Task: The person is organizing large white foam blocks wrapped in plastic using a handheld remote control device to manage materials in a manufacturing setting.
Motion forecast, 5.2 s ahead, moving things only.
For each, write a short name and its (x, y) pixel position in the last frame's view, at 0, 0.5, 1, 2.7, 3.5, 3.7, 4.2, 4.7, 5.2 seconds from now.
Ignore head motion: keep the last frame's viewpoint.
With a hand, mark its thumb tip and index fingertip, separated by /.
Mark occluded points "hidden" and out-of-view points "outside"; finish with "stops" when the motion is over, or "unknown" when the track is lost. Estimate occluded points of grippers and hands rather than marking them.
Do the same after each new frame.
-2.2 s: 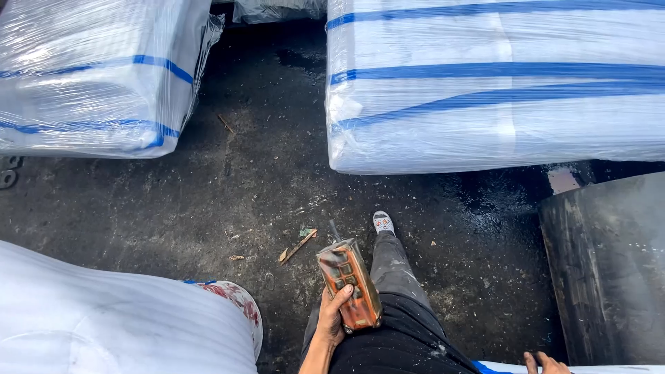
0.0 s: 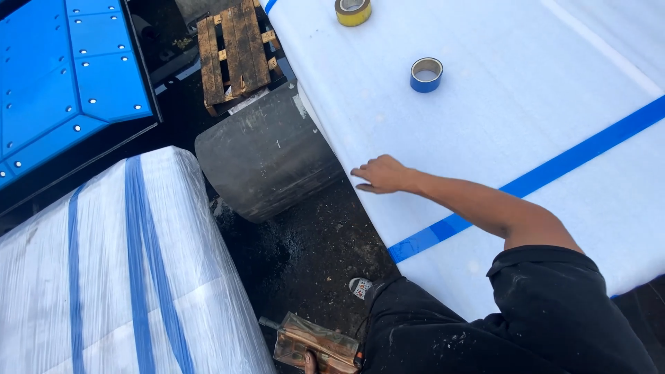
orange remote control in a plastic cover: hidden hidden (314, 366) outside outside outside outside outside outside

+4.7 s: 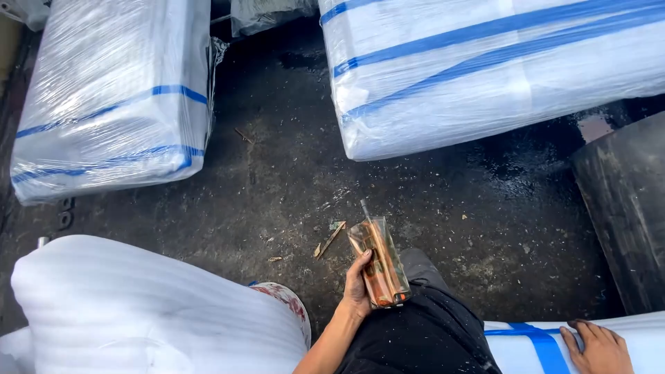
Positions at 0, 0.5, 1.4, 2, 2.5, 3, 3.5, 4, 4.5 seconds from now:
orange remote control in a plastic cover: (379, 263) (366, 265) (364, 264) (365, 269) (370, 268) (377, 274) (363, 277) (361, 274) (370, 273)
left hand: (366, 252)/(382, 249) (353, 252)/(370, 250) (349, 252)/(367, 251) (351, 258)/(368, 253) (356, 256)/(371, 251) (364, 261)/(382, 258) (350, 265)/(368, 261) (349, 262)/(367, 258) (357, 260)/(374, 258)
right hand: (562, 330)/(576, 324) (553, 317)/(568, 312) (569, 331)/(565, 318) (563, 317)/(570, 316) (560, 316)/(566, 314) (565, 327)/(575, 324) (561, 320)/(569, 317) (565, 327)/(575, 326) (562, 329)/(573, 326)

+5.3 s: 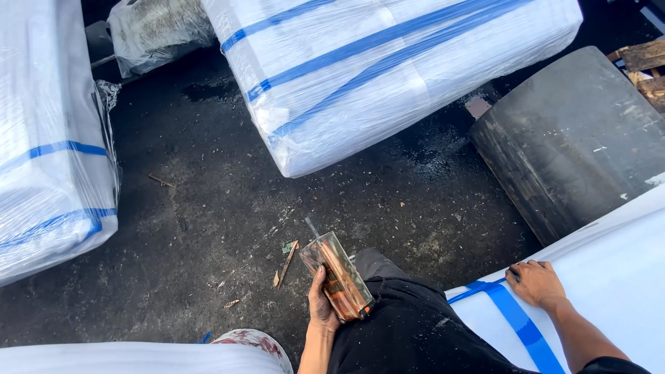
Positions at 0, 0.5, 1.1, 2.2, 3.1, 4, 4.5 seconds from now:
orange remote control in a plastic cover: (337, 277) (333, 277) (340, 268) (350, 275) (343, 278) (352, 272) (357, 270)
left hand: (322, 268)/(337, 261) (320, 265)/(333, 256) (324, 257)/(339, 250) (336, 264)/(354, 260) (330, 265)/(350, 260) (338, 259)/(356, 255) (346, 258)/(363, 255)

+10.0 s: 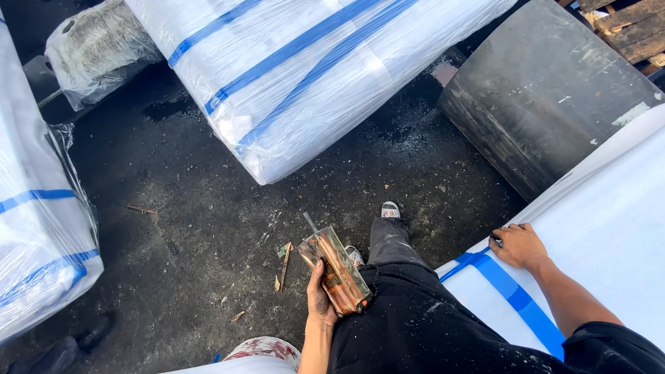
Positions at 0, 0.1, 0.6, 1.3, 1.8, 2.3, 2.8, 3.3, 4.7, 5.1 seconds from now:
orange remote control in a plastic cover: (335, 271) (332, 272) (344, 277) (336, 281) (338, 273) (333, 251) (346, 228) (354, 228) (339, 207) (317, 180)
left hand: (320, 263)/(334, 256) (319, 264)/(332, 256) (330, 267)/(345, 258) (321, 272)/(333, 260) (325, 264)/(338, 257) (321, 241)/(335, 234) (334, 216)/(350, 215) (343, 216)/(353, 215) (327, 193)/(343, 194) (307, 165)/(322, 168)
right hand: (491, 242)/(495, 234) (491, 241)/(495, 234) (497, 244)/(503, 234) (493, 236)/(499, 229) (488, 242)/(493, 239) (482, 256)/(490, 257) (471, 267)/(482, 272) (465, 265)/(475, 270) (452, 257)/(460, 251) (423, 242)/(434, 243)

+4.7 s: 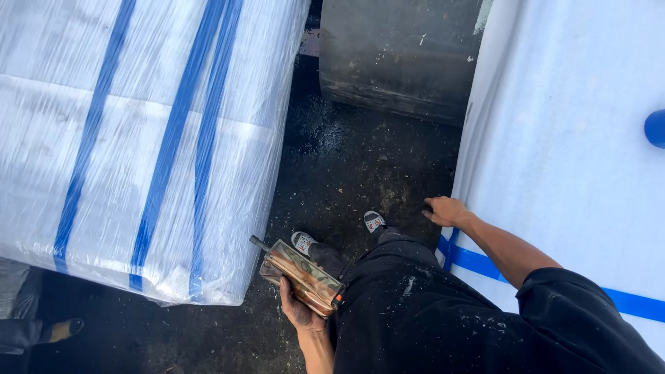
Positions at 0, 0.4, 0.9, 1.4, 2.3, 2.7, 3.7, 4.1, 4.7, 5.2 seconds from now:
orange remote control in a plastic cover: (302, 278) (265, 267) (249, 262) (233, 278) (235, 361) (183, 347) (133, 308) (147, 310) (130, 335) (107, 333)
left hand: (282, 280)/(297, 260) (244, 265)/(259, 249) (232, 254)/(254, 245) (217, 270)/(240, 258) (220, 357)/(241, 342) (174, 337)/(198, 329) (122, 293)/(151, 290) (136, 301)/(166, 297) (106, 342)/(158, 316) (85, 352)/(132, 321)
right hand: (423, 213)/(426, 200) (392, 218)/(401, 208) (375, 118)/(411, 98) (351, 241)/(352, 229) (343, 297)/(343, 291) (348, 301)/(353, 297) (278, 288)/(286, 284) (281, 292)/(291, 287) outside/(316, 373) (274, 328)/(285, 323)

